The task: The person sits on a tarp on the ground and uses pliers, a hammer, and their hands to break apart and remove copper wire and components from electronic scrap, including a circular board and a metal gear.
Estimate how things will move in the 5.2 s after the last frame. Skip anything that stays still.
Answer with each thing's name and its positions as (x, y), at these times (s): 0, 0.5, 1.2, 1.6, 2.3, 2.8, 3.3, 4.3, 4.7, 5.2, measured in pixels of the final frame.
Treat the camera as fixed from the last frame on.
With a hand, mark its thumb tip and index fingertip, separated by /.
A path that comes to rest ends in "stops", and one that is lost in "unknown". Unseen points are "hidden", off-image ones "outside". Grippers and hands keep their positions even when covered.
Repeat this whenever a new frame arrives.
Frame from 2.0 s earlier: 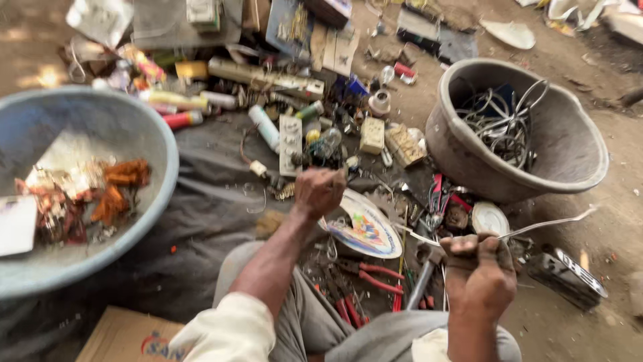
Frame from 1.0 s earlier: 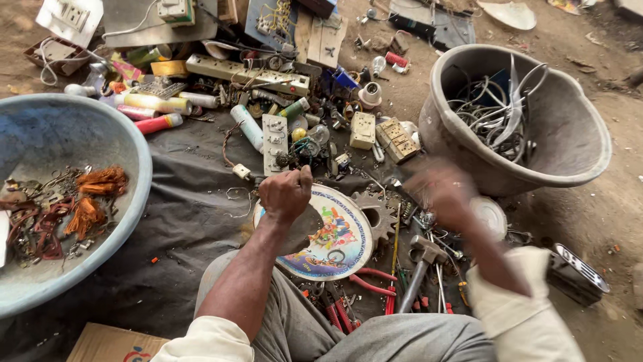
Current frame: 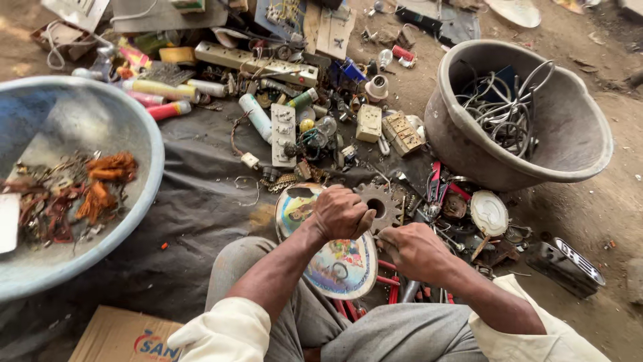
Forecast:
colorful printed round plate: (330, 246) (325, 238) (315, 244) (313, 220) (334, 150) (376, 164) (364, 154) (343, 160) (334, 174) (275, 148)
red-handled pliers: (387, 273) (387, 273) (379, 264) (375, 273) (348, 277) (348, 278) (346, 280) (341, 278) (334, 274) (337, 297)
left hand: (374, 209)/(353, 218) (364, 191)/(347, 205) (311, 186)/(308, 195) (299, 172)/(292, 149) (307, 186)/(310, 172) (329, 202)/(338, 192) (322, 198)/(331, 187) (314, 191)/(321, 185) (276, 165)/(299, 182) (208, 139)/(235, 148)
right hand: (381, 242)/(394, 247) (385, 232)/(381, 215) (382, 275)/(389, 281) (372, 296)/(370, 289) (346, 306)/(333, 291) (350, 311)/(326, 294) (351, 320)/(324, 291) (345, 315)/(335, 306) (334, 307)/(333, 293) (341, 335)/(329, 317)

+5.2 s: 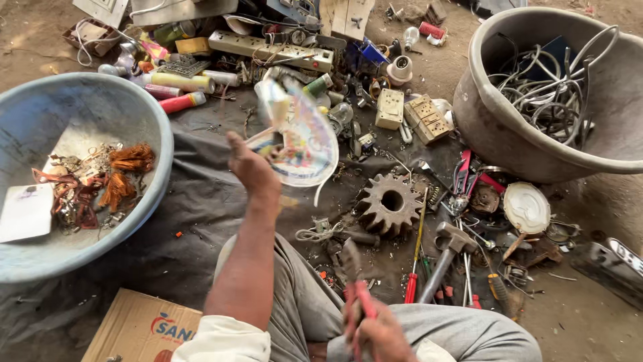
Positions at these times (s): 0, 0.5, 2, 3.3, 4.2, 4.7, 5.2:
colorful printed round plate: (296, 139) (333, 135) (350, 166) (382, 128) (326, 146) (309, 158) (309, 158)
red-handled pliers: (357, 292) (484, 173) (356, 262) stops
curved silver metal rim strip: (320, 191) (341, 193) (364, 227) (373, 201) (428, 182) (426, 197) (436, 225)
left hand: (231, 132)/(257, 140) (269, 125)/(298, 137) (279, 136)/(298, 140) (320, 157)/(339, 163) (280, 119)/(272, 127) (410, 199)/(411, 204) (296, 147)/(294, 145)
right hand: (362, 329)/(350, 310) (482, 201)/(476, 185) (359, 227)/(356, 245) (370, 203)/(369, 202) (449, 220)/(448, 211) (458, 201)/(452, 208) (485, 192)/(473, 190)

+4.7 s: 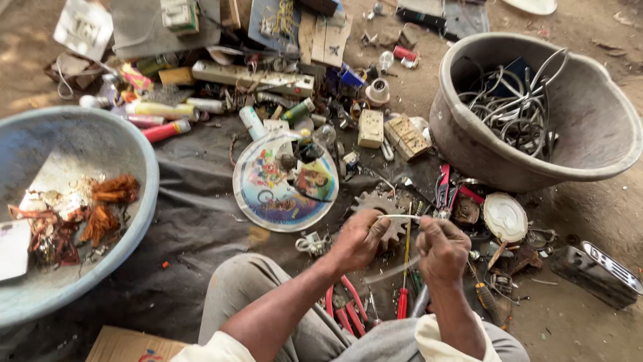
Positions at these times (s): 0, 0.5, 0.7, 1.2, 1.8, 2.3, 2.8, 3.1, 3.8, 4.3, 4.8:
colorful printed round plate: (285, 183) (285, 183) (289, 187) (315, 167) (363, 212) (385, 216) (349, 205) outside hidden hidden hidden
curved silver metal rim strip: (400, 216) (411, 242) (511, 112) hidden hidden hidden hidden hidden hidden hidden hidden
left hand: (385, 219)/(387, 224) (273, 173)/(270, 171) (245, 174)/(233, 177) (282, 154)/(289, 152) (341, 178)/(348, 181) (333, 161)/(322, 148) (298, 185)/(304, 183) (23, 225)/(29, 211) (291, 179)/(294, 181) (278, 178)/(280, 179) (281, 174)/(284, 174)
right hand: (429, 219)/(424, 226) (453, 208)/(442, 206) (491, 173)/(482, 167) (390, 227)/(393, 211) (370, 230)/(379, 216) (412, 221)/(404, 216) (396, 217)/(381, 208) (358, 223)/(358, 212) (443, 193)/(433, 190) (484, 110)/(475, 113) (314, 198)/(320, 176)

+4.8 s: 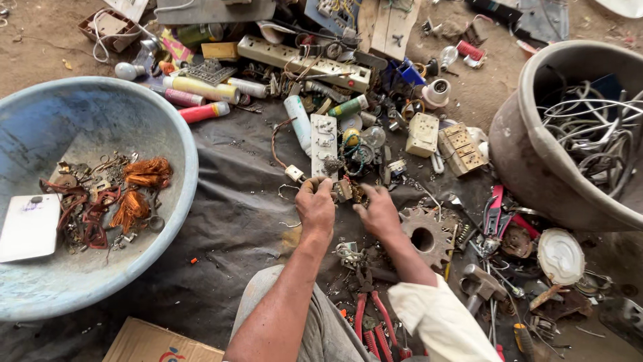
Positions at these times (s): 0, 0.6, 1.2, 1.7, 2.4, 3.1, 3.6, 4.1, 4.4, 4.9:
red-handled pliers: (369, 300) (369, 300) (369, 300) (369, 300) (369, 300) (369, 300) (369, 300) (367, 307) (407, 309) (397, 294)
gold metal watch band: (342, 193) (401, 206) (442, 258) (418, 269) (414, 275) (401, 270) (412, 262) (390, 235) (391, 222) (409, 250)
left hand: (327, 178)/(329, 178) (368, 211)/(377, 196) (402, 248)/(412, 240) (399, 257)/(407, 252) (415, 258)/(393, 261) (401, 230)/(388, 250) (402, 243)/(396, 250) (380, 217)/(389, 216) (370, 220)/(381, 213) (382, 232)/(391, 228)
right hand: (355, 205)/(364, 182) (410, 205)/(409, 197) (459, 252)/(460, 246) (410, 267)/(406, 252) (393, 274)/(389, 281) (390, 268)/(383, 273) (409, 254)/(409, 246) (366, 321)/(377, 314) (396, 326)/(396, 311) (398, 318)/(379, 284)

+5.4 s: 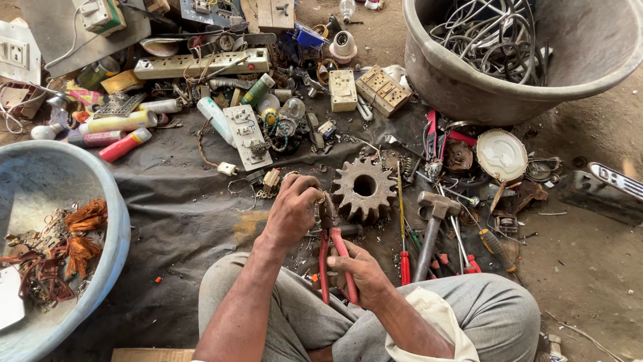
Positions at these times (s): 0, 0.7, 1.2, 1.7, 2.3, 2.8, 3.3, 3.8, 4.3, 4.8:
red-handled pliers: (333, 241) (331, 249) (330, 262) (341, 237) (347, 231) (349, 227) (369, 225) (349, 256) (344, 266) (344, 266)
gold metal watch band: (323, 203) (320, 202) (335, 206) (337, 189) (334, 198) (332, 200) (358, 194) (348, 196) (351, 209) (349, 201)
left hand: (310, 197)/(319, 194) (311, 181)/(306, 205) (306, 191)/(305, 214) (322, 183)/(325, 203) (320, 204)/(324, 202) (330, 197)/(331, 190) (350, 193)/(346, 187) (333, 190)/(335, 186) (353, 200)/(350, 203) (345, 185)/(352, 184)
right hand: (331, 256)/(327, 245) (326, 264)/(322, 263) (347, 272)/(330, 276) (329, 251)/(336, 244) (336, 244)/(336, 248) (340, 238)/(341, 239) (359, 243)/(372, 233) (345, 271)/(357, 269) (357, 212)/(358, 205) (353, 212)/(357, 208)

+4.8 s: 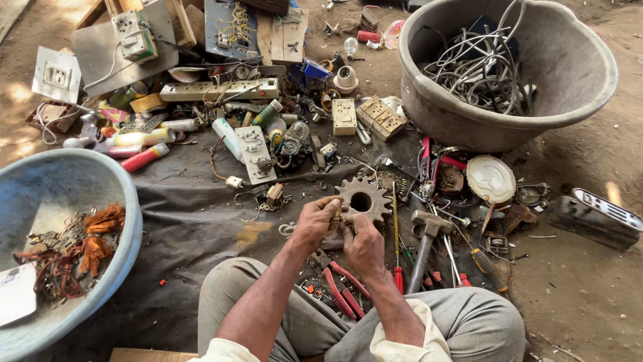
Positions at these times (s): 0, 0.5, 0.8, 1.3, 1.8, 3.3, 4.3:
red-handled pliers: (335, 274) (335, 274) (335, 274) (335, 274) (335, 274) (322, 276) (364, 215)
gold metal watch band: (339, 215) (344, 216) (342, 227) (339, 217) (343, 230) (338, 215) (335, 210)
left hand: (336, 201)/(343, 200) (340, 206)/(340, 198) (343, 219)/(339, 217) (342, 208)/(338, 220) (344, 215)/(341, 220) (320, 212)/(321, 212) (322, 217)/(319, 220)
right hand: (341, 225)/(346, 221) (339, 221)/(341, 215) (336, 226)/(334, 224) (343, 226)/(342, 226) (340, 232)/(341, 225) (317, 292)/(333, 269) (355, 235)/(360, 215)

